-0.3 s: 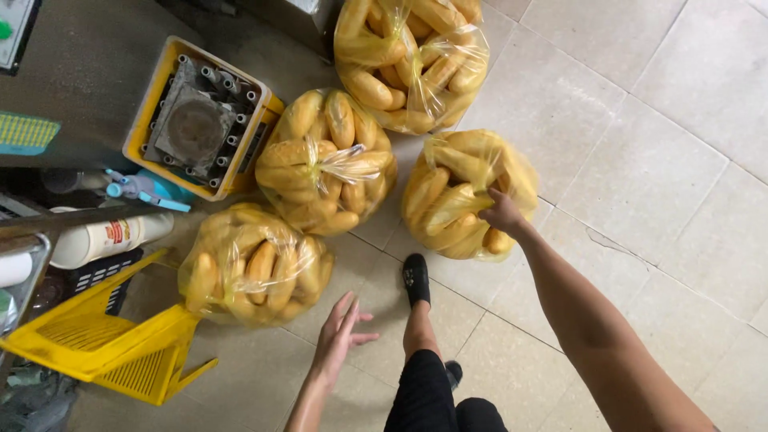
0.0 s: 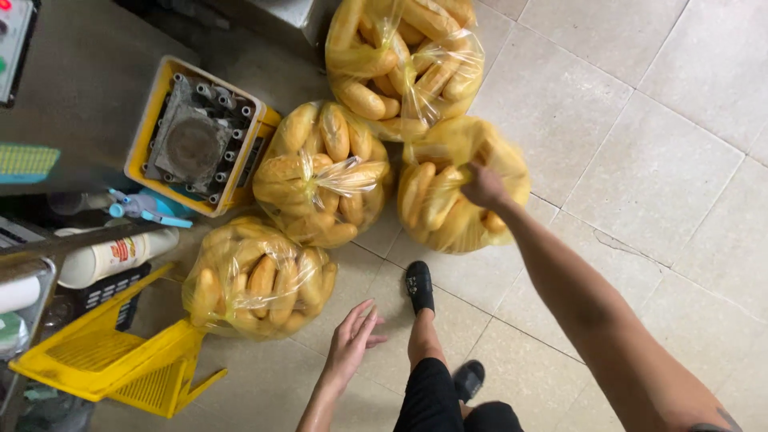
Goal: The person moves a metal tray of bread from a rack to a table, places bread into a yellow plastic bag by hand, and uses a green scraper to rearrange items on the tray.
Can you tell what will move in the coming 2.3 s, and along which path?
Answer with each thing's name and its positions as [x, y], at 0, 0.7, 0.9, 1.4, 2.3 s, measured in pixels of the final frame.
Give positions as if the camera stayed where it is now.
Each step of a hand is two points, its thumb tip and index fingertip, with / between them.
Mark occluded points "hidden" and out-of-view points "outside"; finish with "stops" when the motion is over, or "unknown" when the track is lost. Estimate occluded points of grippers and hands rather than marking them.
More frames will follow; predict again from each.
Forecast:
yellow plastic bag of bread rolls: [462, 185] [407, 256] stops
left hand: [372, 313]/[369, 300] outside/[546, 430] outside unknown
right hand: [466, 190]/[468, 168] [463, 230]/[462, 210] [590, 211]/[581, 184] outside outside/[755, 301]

